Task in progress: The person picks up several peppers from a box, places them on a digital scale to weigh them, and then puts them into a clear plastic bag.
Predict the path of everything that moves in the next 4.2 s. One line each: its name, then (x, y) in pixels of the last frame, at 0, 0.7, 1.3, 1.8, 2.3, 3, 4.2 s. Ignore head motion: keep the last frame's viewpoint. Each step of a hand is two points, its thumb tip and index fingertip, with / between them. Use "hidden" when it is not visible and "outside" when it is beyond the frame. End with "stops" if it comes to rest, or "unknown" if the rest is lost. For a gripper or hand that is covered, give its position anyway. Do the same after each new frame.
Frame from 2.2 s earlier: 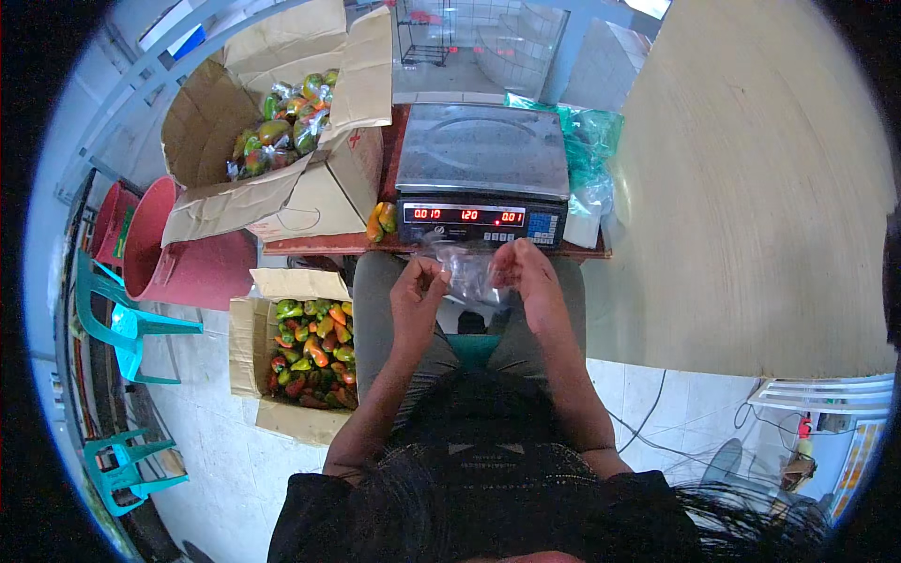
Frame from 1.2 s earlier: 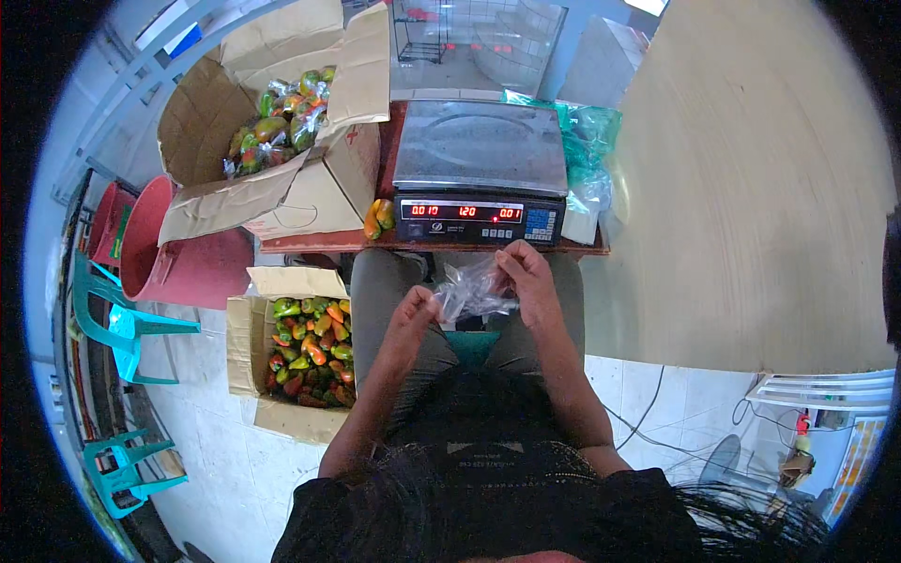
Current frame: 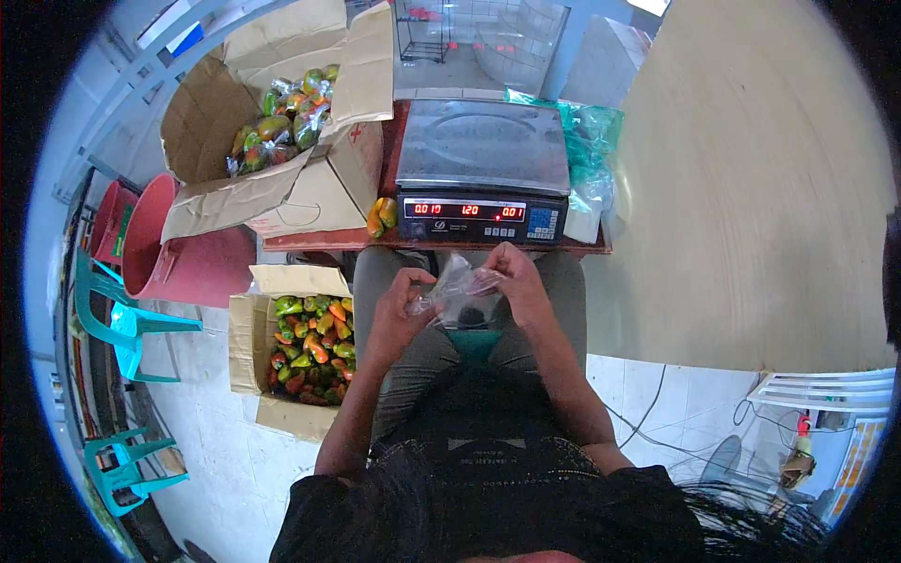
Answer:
clear plastic bag: (455, 287) (444, 280) (450, 273) (456, 269) (448, 274) (440, 273) (440, 258)
left hand: (437, 302)/(430, 280) (407, 260)/(410, 257) (419, 265)/(429, 261) (437, 287)/(441, 282) (419, 276)/(417, 256) (397, 254)/(389, 256) (406, 222)/(400, 215)
right hand: (480, 274)/(489, 269) (472, 282)/(472, 282) (464, 291)/(468, 275) (485, 274)/(486, 250) (482, 280)/(481, 256) stops

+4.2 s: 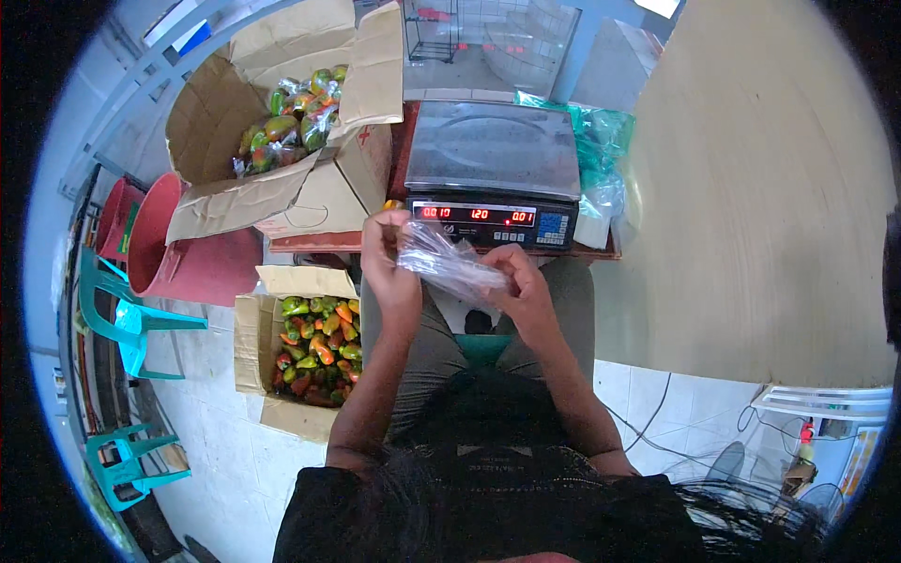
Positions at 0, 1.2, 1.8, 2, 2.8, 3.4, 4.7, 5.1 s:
clear plastic bag: (448, 263) (485, 269) (478, 267) (476, 271) (468, 292) (500, 297) (498, 306) (496, 306)
left hand: (413, 226)/(407, 220) (437, 276)/(441, 256) (429, 276)/(429, 263) (430, 273)/(432, 261) (445, 295)/(439, 273) (342, 337)/(324, 331) (339, 353)/(332, 346) (341, 350)/(333, 345)
right hand: (485, 284)/(486, 266) (524, 267)/(530, 247) (528, 255)/(532, 242) (518, 267)/(517, 247) (494, 277)/(492, 265) (524, 284)/(522, 281) (522, 290)/(522, 284) (523, 291)/(522, 284)

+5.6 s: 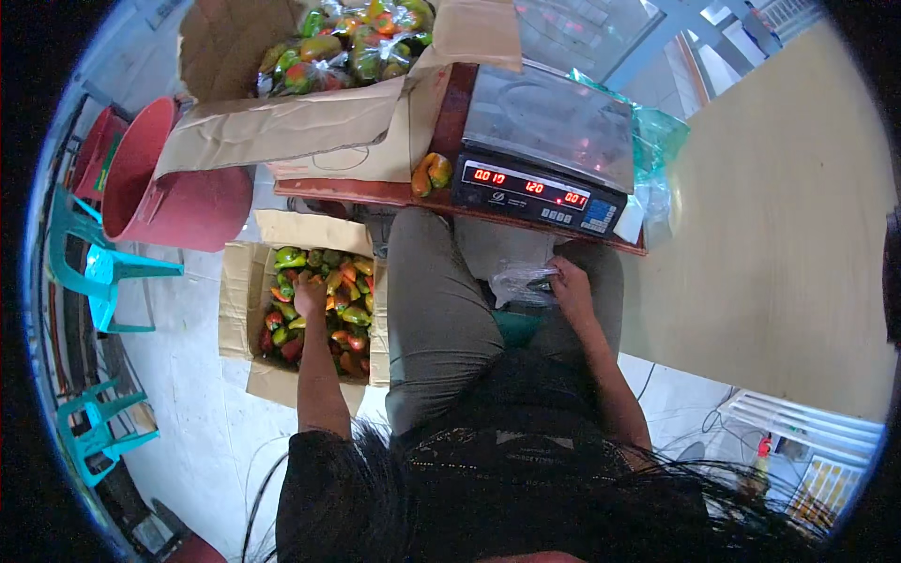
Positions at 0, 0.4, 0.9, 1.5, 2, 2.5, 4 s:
clear plastic bag: (522, 286) (522, 288) (516, 290) (508, 286) (497, 271) stops
yellow-brown pepper: hidden hidden hidden (321, 293) (357, 276) (557, 118) (574, 123)
left hand: (321, 275)/(306, 275) (341, 285)/(328, 266) (335, 288)/(315, 279) (326, 304)/(307, 293) (354, 288)/(338, 263) (546, 127)/(531, 102) (504, 85)/(498, 87)
right hand: (549, 274)/(548, 263) (548, 278)/(549, 270) (543, 280)/(543, 271) (536, 278)/(534, 265) (525, 260)/(522, 253) stops

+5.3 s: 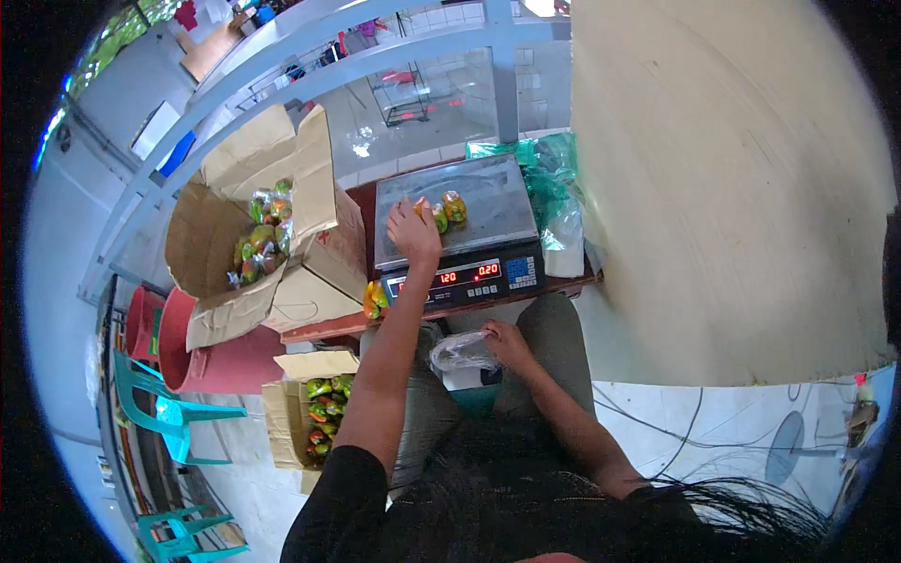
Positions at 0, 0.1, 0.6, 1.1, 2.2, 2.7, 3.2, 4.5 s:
clear plastic bag: (462, 353) (468, 351) (485, 350) (495, 352) (480, 357) (471, 359) (463, 356) (464, 353)
red-orange pepper: hidden hidden hidden hidden hidden (398, 225) (437, 200) (431, 196)
small green pepper: hidden hidden hidden hidden hidden (411, 255) (425, 209) (421, 234)
left hand: (425, 201)/(409, 197) (429, 209)/(417, 203) (420, 367)/(424, 363) (387, 445)/(367, 442) (356, 411)/(348, 414) (413, 222)/(402, 218) (441, 186)/(427, 193) (426, 228)/(403, 213)
right hand: (487, 336)/(484, 333) (490, 334)/(487, 333) (504, 332)/(499, 327) (512, 330)/(510, 330) (498, 340)/(495, 330) (493, 338)/(491, 326) (486, 339)/(484, 333) (486, 336)/(485, 332)

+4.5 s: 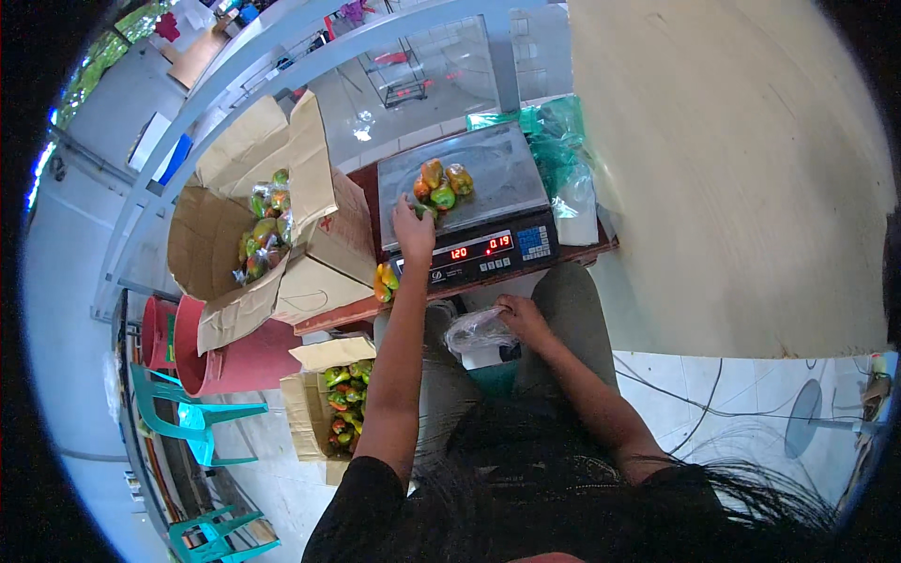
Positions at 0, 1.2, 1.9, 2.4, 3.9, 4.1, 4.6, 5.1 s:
clear plastic bag: (479, 331) (482, 310) (503, 319) (504, 320) (498, 320) (498, 319) (410, 235) (435, 259)
yellow-brown pepper: (459, 180) (459, 180) hidden hidden hidden (486, 190) (464, 205) (461, 196)
plump green and orange pepper: (442, 197) (442, 197) (442, 197) (443, 193) (447, 186) (452, 175) (430, 192) (430, 192)
red-orange pepper: (432, 173) (432, 173) (440, 166) (445, 162) (450, 159) (461, 147) (469, 159) (469, 171)
left hand: (430, 206)/(405, 192) (463, 325)/(461, 308) (478, 322)/(475, 309) (478, 323)/(477, 309) (475, 325)/(471, 313) (474, 325)/(471, 313) (396, 252)/(380, 235) (417, 270)/(410, 258)
right hand: (500, 311)/(499, 307) (496, 299)/(499, 279) (458, 204)/(433, 166) (458, 204)/(447, 173) (455, 194)/(452, 168) (461, 168)/(464, 154) (468, 174)/(470, 168) (456, 207)/(466, 180)

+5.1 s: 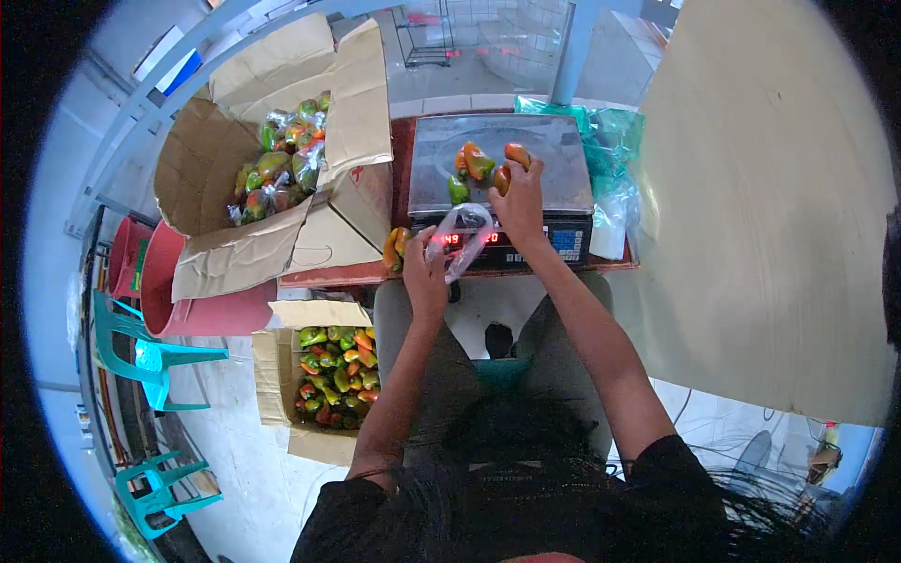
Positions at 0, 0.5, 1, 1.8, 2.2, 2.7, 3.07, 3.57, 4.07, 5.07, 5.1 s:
clear plastic bag: (460, 238) (449, 298) (451, 313) (478, 314) (490, 323) (492, 326) (490, 325) (479, 319) (462, 317) (483, 321) (481, 321)
yellow-brown pepper: (501, 179) (492, 299) (468, 323) (483, 313) (482, 329) (484, 332) (481, 329) (475, 324) hidden hidden hidden
small orange pepper: (463, 158) (463, 158) (463, 158) (463, 158) (463, 158) (474, 176) (482, 190) (494, 211) hidden hidden hidden
plump green and orange pepper: (480, 166) (480, 166) (480, 166) (480, 166) (480, 166) (492, 184) (501, 198) (513, 217) hidden hidden hidden
red-orange pepper: (517, 155) (467, 279) (435, 306) hidden hidden hidden hidden hidden hidden hidden hidden
small green pepper: (458, 189) (458, 189) (458, 189) (458, 189) (458, 189) (470, 172) (465, 169) (528, 243) (500, 336) hidden hidden
left hand: (439, 246)/(433, 231) (433, 298)/(431, 290) (446, 333)/(444, 316) (456, 311)/(459, 309) (468, 307)/(467, 310) (471, 308)/(470, 313) (471, 309)/(470, 314) (454, 303)/(456, 307) (493, 321)/(490, 317) (459, 308)/(458, 310) (458, 308)/(458, 309)
right hand: (492, 189)/(510, 163) (503, 300)/(481, 275) (467, 305)/(453, 301) (481, 321)/(498, 306) (491, 276)/(493, 265) (465, 187)/(462, 144) (467, 176)/(462, 147) (512, 232)/(499, 205) (496, 315)/(478, 316) (505, 329)/(507, 313) (505, 327)/(507, 312)

